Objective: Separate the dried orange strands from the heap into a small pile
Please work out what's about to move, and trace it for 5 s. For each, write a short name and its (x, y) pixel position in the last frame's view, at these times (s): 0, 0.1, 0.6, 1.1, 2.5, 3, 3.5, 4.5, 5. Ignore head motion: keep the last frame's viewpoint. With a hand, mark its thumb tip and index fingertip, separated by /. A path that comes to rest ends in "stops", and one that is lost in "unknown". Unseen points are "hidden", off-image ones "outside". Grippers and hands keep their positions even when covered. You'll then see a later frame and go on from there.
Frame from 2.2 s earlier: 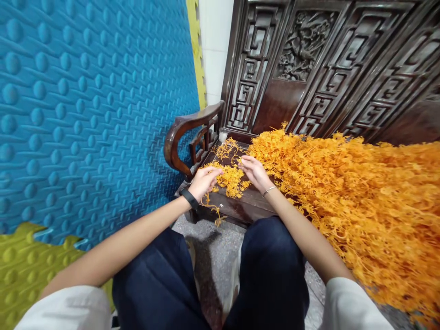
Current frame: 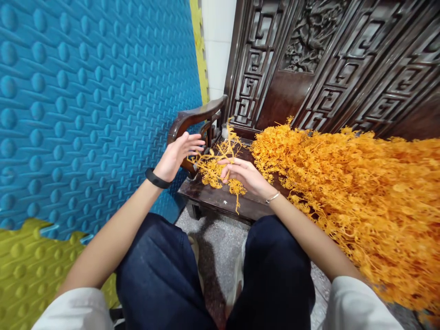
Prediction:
thin bare orange stem: (220, 159) (224, 156) (233, 147) (243, 142) (228, 152) (227, 154) (273, 125) (236, 137) (235, 141)
left hand: (188, 130)/(203, 137) (196, 136)/(208, 145) (211, 155)/(207, 145) (226, 182)/(227, 179) (214, 153)/(214, 156) (216, 155)/(214, 159) (218, 160)/(214, 166) unknown
right hand: (228, 167)/(218, 164) (233, 162)/(224, 158) (245, 149)/(238, 142) (254, 146)/(250, 136) (235, 161)/(227, 156) (242, 153)/(236, 149) (267, 135)/(263, 131) (237, 135)/(236, 137) (239, 138)/(234, 135)

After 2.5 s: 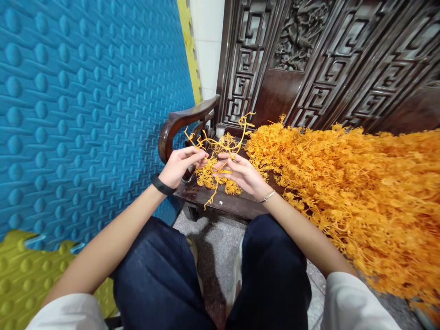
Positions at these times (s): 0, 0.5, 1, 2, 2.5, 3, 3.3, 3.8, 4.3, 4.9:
thin bare orange stem: (220, 152) (219, 154) (264, 124) (230, 137) (230, 141) (228, 141) (228, 141) (228, 141) (228, 141) hidden
leafy orange sprig: hidden hidden hidden hidden hidden hidden hidden (281, 133) (284, 127) (320, 103)
left hand: (206, 154)/(207, 157) (208, 156)/(207, 160) (211, 161)/(207, 167) unknown
right hand: (228, 161)/(220, 157) (234, 153)/(229, 149) (259, 134)/(255, 131) (231, 135)/(230, 137) (234, 137)/(228, 135) (243, 127)/(235, 120) (266, 125)/(264, 116) (276, 141)/(277, 137) (287, 126)/(282, 126) (362, 75)/(345, 84)

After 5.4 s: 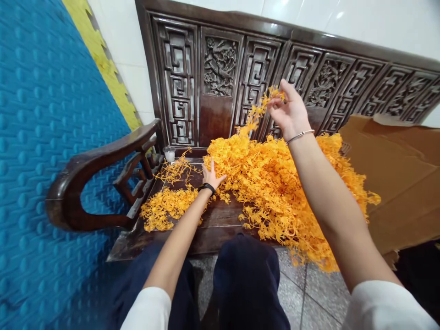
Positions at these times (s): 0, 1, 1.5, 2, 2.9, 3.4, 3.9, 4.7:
leafy orange sprig: (260, 108) (258, 130) (232, 167) (232, 164) (250, 116) (263, 103) (269, 143) (287, 185)
left hand: (230, 177)/(213, 161) (225, 176)/(209, 163) (224, 162)/(224, 165) unknown
right hand: (281, 83)/(274, 91) (264, 107)/(276, 103) (230, 180)/(232, 179) (227, 168)/(232, 168) (262, 103)/(258, 103) (265, 85)/(268, 90) (280, 127)/(293, 132) (311, 195)/(339, 215)

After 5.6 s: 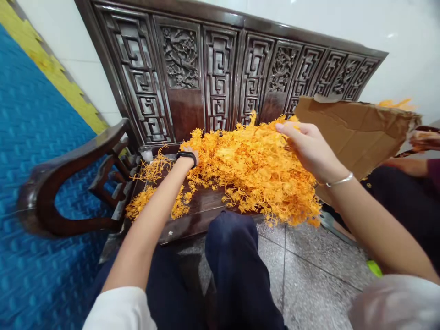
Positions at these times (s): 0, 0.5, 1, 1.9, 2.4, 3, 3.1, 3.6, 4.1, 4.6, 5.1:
leafy orange sprig: (258, 147) (188, 162) (142, 205) (128, 215) (68, 248) (79, 309) (103, 310) (105, 271) (116, 263) (115, 261) (114, 260)
left hand: (202, 158)/(199, 153) (141, 150)/(177, 172) (110, 192)/(116, 202) (73, 196)/(90, 167) (2, 216)/(62, 184) outside/(37, 261) (58, 237)/(97, 231) (134, 225)/(132, 220) (138, 217)/(129, 222) (136, 212)/(135, 214) (128, 208)/(131, 205)
right hand: (275, 127)/(285, 142) (196, 134)/(189, 136) (149, 177)/(146, 179) (147, 192)/(139, 183) (125, 235)/(76, 241) (93, 255)/(102, 255) (94, 255)/(113, 258) (128, 224)/(136, 212) (132, 212)/(143, 205) (136, 208)/(137, 197) (130, 209)/(142, 194)

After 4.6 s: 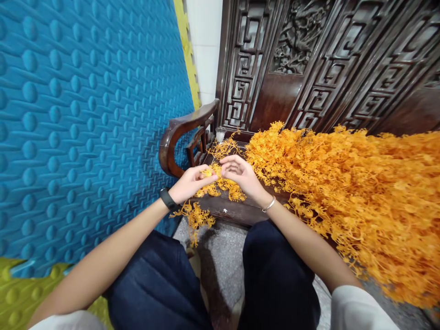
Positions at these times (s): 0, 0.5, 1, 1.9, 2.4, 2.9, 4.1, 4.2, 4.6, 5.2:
leafy orange sprig: (196, 207) (198, 205) (200, 207) (204, 212) (209, 220) (204, 213) (202, 210) (202, 210) (205, 209) (215, 225)
left hand: (220, 177)/(215, 178) (218, 171)/(216, 169) (218, 173)/(215, 168) (215, 167)/(209, 175) (223, 174)/(219, 179) (221, 161)/(218, 169) (221, 163)/(216, 168) (220, 163)/(215, 168) (224, 160)/(219, 167) (244, 193)/(235, 201)
right hand: (221, 173)/(222, 164) (220, 172)/(228, 164) (219, 171)/(222, 171) (217, 158)/(217, 163) (231, 147)/(230, 152) (232, 171)/(232, 171) (219, 164)/(220, 167) (219, 164)/(221, 166) (224, 158)/(225, 163) (259, 151)/(260, 153)

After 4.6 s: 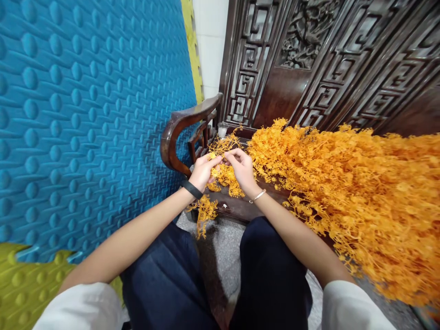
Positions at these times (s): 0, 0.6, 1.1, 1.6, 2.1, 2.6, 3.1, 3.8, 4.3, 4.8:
leafy orange sprig: (205, 204) (214, 219) (214, 218) (201, 213) (198, 212) (196, 210) (200, 211) (200, 210) (204, 211) (210, 210)
left hand: (226, 155)/(221, 162) (245, 189)/(236, 196) (239, 186)/(230, 190) (229, 189)/(216, 200) (222, 187)/(219, 182) (224, 188)/(213, 192) (224, 178)/(220, 178) (222, 176)/(216, 185) (221, 171)/(217, 178) (220, 163)/(214, 169)
right hand: (226, 153)/(226, 158) (262, 148)/(262, 150) (234, 167)/(234, 165) (224, 169)/(220, 172) (221, 174)/(227, 172) (215, 186)/(218, 178) (220, 170)/(228, 171) (219, 170)/(225, 167) (221, 162)/(224, 162) (218, 159)/(219, 159)

